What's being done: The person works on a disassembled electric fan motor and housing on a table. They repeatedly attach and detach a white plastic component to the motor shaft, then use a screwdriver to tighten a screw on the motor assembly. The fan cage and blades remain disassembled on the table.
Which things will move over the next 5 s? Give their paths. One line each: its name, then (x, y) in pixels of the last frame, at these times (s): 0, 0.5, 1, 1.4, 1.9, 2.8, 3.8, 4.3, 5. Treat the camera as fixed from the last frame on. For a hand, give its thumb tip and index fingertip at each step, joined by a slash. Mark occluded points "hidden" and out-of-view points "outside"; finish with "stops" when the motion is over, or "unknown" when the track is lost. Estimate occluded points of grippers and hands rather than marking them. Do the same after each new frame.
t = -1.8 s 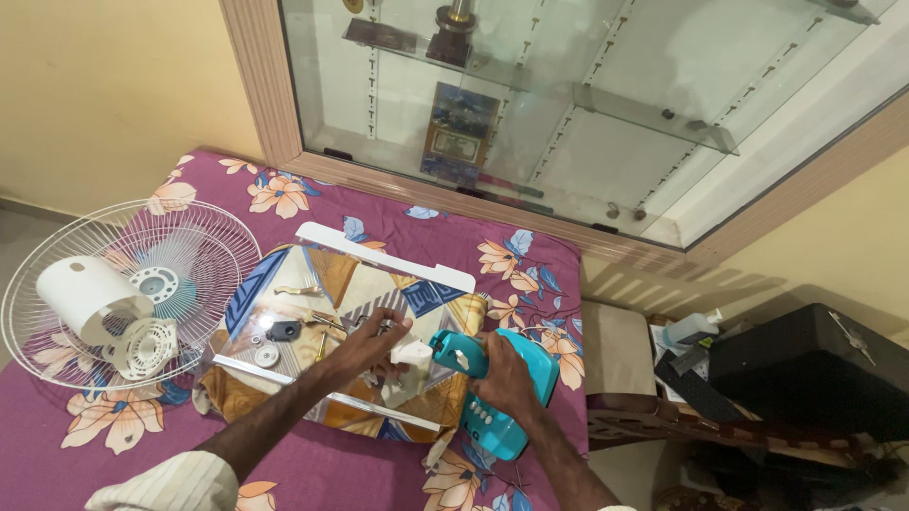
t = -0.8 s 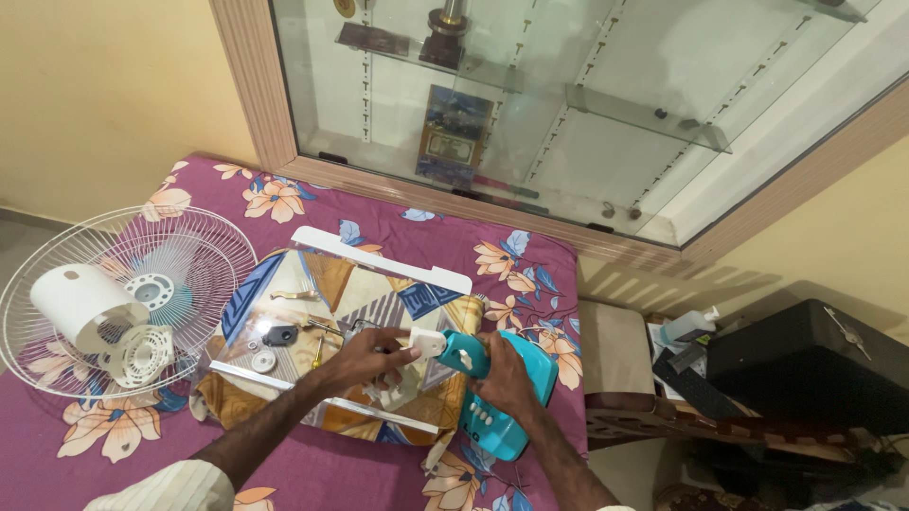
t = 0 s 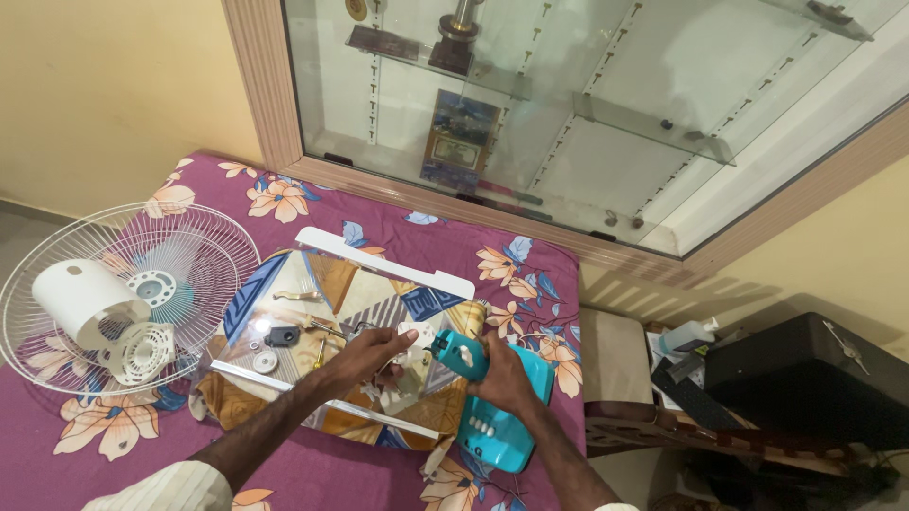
teal fan base with neck: (500, 399) (494, 411) (500, 398) (500, 386) (499, 386) (493, 372) (486, 364) (490, 365) (500, 349)
white plastic neck joint: (418, 336) (409, 333) (401, 343) (395, 342) (393, 341) (404, 331) hidden hidden (407, 347)
metal fan motor with shaft: (386, 375) (386, 364) (380, 374) (374, 367) (371, 359) (357, 330) (360, 319) (362, 319) (367, 323)
left hand: (411, 332)/(406, 357) (401, 322)/(403, 347) (408, 338)/(408, 348) (405, 348)/(400, 358) (403, 346)/(394, 364) (370, 360)/(385, 325) (378, 376)/(381, 331) (385, 378)/(382, 331) (363, 384)/(374, 343)
right hand: (465, 387)/(478, 344) (468, 388)/(475, 341) (465, 388)/(470, 346) (463, 378)/(467, 337) (462, 379)/(464, 338) (456, 370)/(457, 336) (447, 367)/(442, 328) (443, 374)/(442, 325) (404, 410)/(406, 391)

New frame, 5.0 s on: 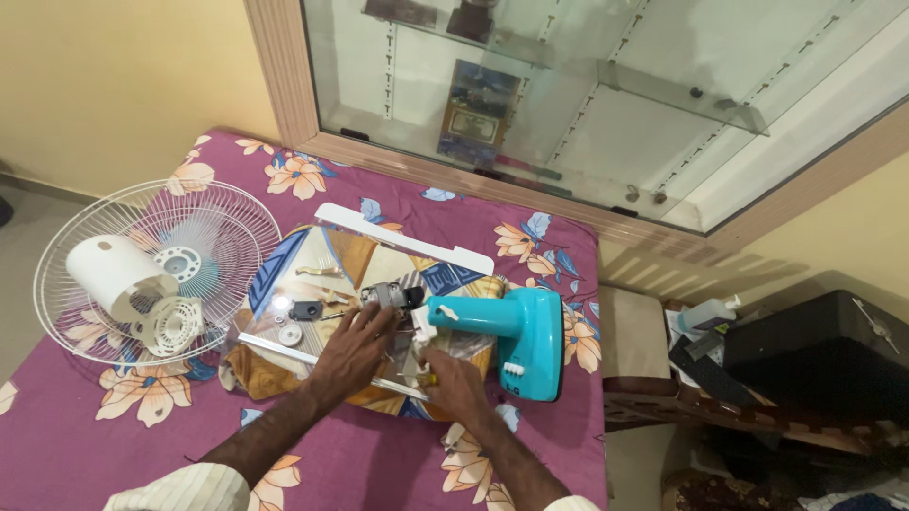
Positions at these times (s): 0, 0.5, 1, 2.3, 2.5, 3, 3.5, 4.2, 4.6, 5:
teal fan base with neck: (514, 331) (514, 331) (514, 331) (514, 331) (514, 331) (521, 331) (522, 350) (518, 367) (529, 367) (526, 377)
white plastic neck joint: (422, 326) (422, 326) (422, 326) (422, 326) (422, 326) (463, 307) (446, 328) (447, 339) (473, 331) (466, 334)
small yellow screwdriver: (422, 379) (425, 372) hidden (537, 298) (523, 299) hidden hidden hidden hidden hidden
left hand: (384, 359)/(393, 319) (382, 355)/(394, 304) (398, 349)/(398, 292) (410, 364)/(400, 316) (409, 368)/(396, 327) (430, 370)/(418, 308) (432, 376)/(431, 322) (442, 363)/(440, 321) stops
right hand: (424, 385)/(425, 366) (427, 382)/(426, 361) (437, 392)/(437, 374) (519, 296)/(519, 288) (494, 302)/(508, 287) (469, 346)/(479, 304) (472, 357)/(479, 322) (463, 367)/(486, 323) (476, 341)/(489, 340) (446, 337)/(455, 354)

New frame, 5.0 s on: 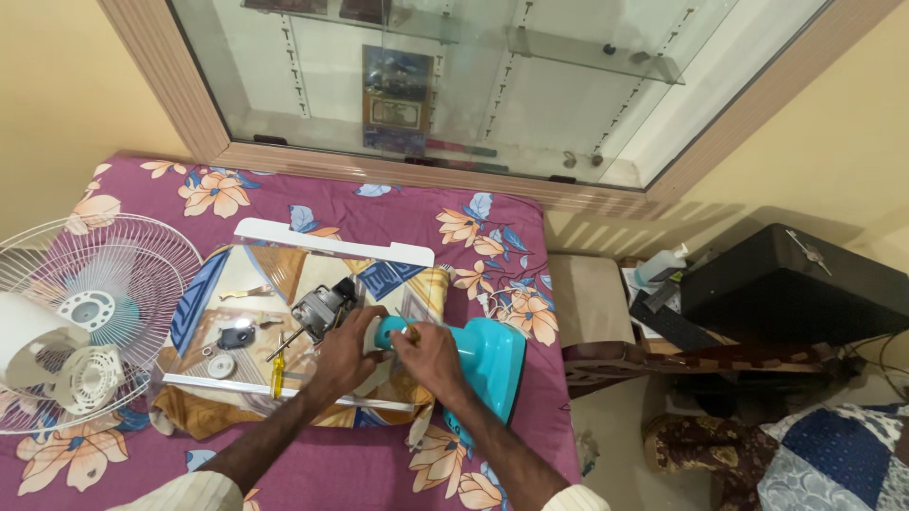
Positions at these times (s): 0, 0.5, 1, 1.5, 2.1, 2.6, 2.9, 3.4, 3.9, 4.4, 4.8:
teal fan base with neck: (474, 362) (472, 354) (473, 353) (469, 351) (465, 350) (467, 352) (465, 354) (460, 355) (460, 350) stops
small yellow screwdriver: hidden (404, 326) (428, 323) (409, 324) (393, 337) (399, 327) (416, 317) (405, 324) hidden hidden hidden
right hand: (394, 334)/(408, 350) (396, 332)/(408, 330) (415, 328)/(413, 326) (389, 333)/(392, 326) (387, 345)/(388, 330) (385, 345)/(386, 320) (394, 337)/(400, 317) (384, 332)/(382, 305) (410, 371)/(427, 378) (407, 380)/(403, 356) (393, 370)/(390, 354)

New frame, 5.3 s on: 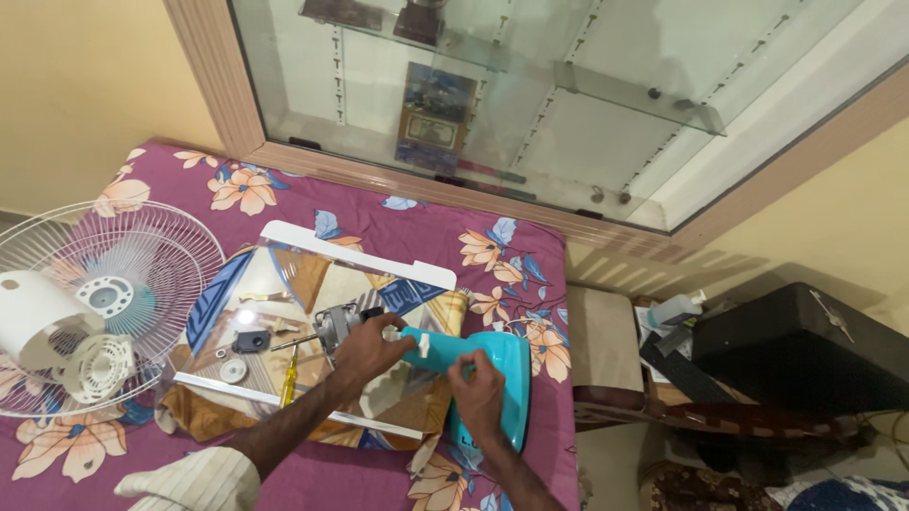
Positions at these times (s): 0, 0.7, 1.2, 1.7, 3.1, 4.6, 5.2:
teal fan base with neck: (483, 376) (463, 390) (456, 432) (470, 389) (473, 399) (480, 390) (483, 382)
white plastic neck joint: (392, 335) hidden hidden hidden (364, 374) (367, 367) (369, 358)
left hand: (412, 344)/(401, 330) (383, 373)/(369, 363) (362, 406)/(376, 369) (374, 399)/(370, 389) (376, 413)/(379, 404) (378, 401)/(379, 397) (384, 399)/(383, 392)
right hand: (455, 363)/(465, 366) (431, 341)/(426, 339) (426, 440)/(423, 388) (424, 422)/(434, 379) (391, 389)/(387, 378) (396, 394)/(389, 376) (391, 363)/(397, 360)

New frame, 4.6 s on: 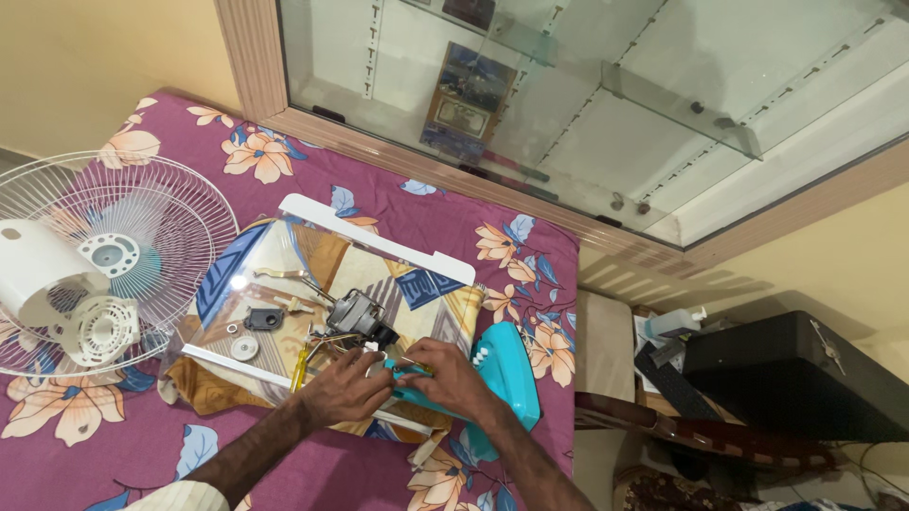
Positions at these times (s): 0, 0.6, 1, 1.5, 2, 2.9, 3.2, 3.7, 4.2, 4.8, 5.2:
teal fan base with neck: (486, 386) (490, 378) (490, 383) (488, 380) (490, 381) (488, 372) (491, 359) (496, 332) (499, 363) (500, 369) (498, 371)
white plastic neck joint: (372, 351) (376, 342) (381, 339) (381, 338) (380, 335) (380, 330) (391, 336) (411, 347) (404, 367) (405, 354) (400, 358)
small yellow screwdriver: (413, 368) (412, 349) (417, 354) (414, 349) (415, 349) hidden hidden hidden hidden (462, 329) (434, 334)
left hand: (381, 386)/(382, 382) (387, 385)/(387, 377) (388, 385)/(397, 373) (387, 382)/(395, 372) (385, 379)/(390, 372) (384, 371)/(394, 359) (394, 380)/(402, 357) (419, 358)/(403, 333) (422, 339)/(406, 328) (422, 327)/(424, 332) (416, 334)/(418, 333)
right hand: (402, 382)/(396, 363) (401, 351)/(406, 348) (418, 362)/(411, 352) (439, 369)/(408, 338) (434, 366)/(409, 339) (418, 392)/(432, 351) (444, 386)/(439, 348) (459, 377)/(447, 324) (453, 373)/(446, 325) (452, 327)/(456, 318) (420, 343)/(433, 321)

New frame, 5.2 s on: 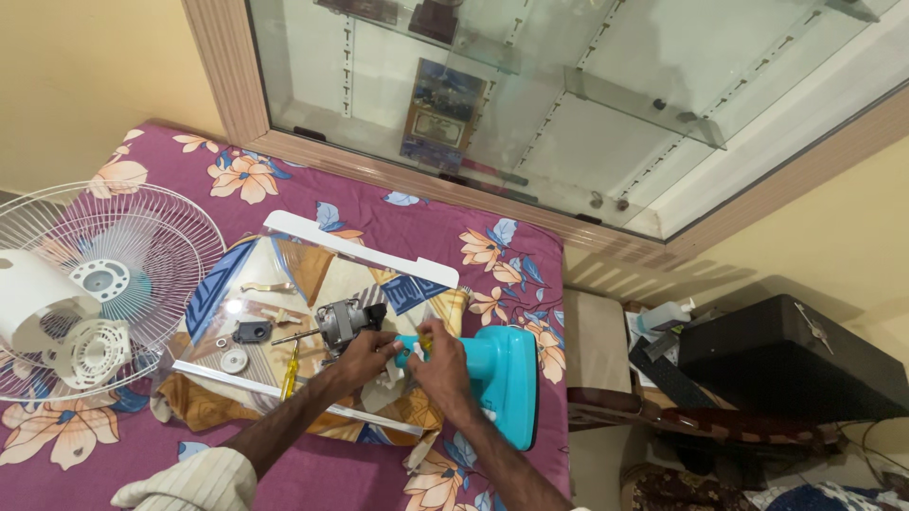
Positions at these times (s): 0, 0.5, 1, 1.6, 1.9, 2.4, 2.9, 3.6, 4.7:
white plastic neck joint: (392, 368) (391, 371) (393, 370) (391, 371) (392, 368) (391, 356) (396, 354) (387, 355) (387, 348)
small yellow screwdriver: (423, 341) (425, 345) (429, 349) (435, 348) (419, 355) (418, 355) (424, 357) (413, 355) (435, 358)
left hand: (406, 342)/(409, 342) (408, 343)/(409, 342) (405, 343)/(409, 346) (406, 343)/(408, 340) (406, 342)/(408, 341) (413, 371)/(405, 325) (395, 382)/(407, 334) (409, 371)/(401, 330) (404, 374)/(406, 330)
right hand: (410, 350)/(422, 328) (415, 348)/(420, 338) (416, 341)/(432, 331) (420, 343)/(419, 362) (409, 370)/(428, 353) (416, 359)/(416, 343) (441, 365)/(418, 345) (409, 364)/(416, 335) (430, 361)/(433, 352)

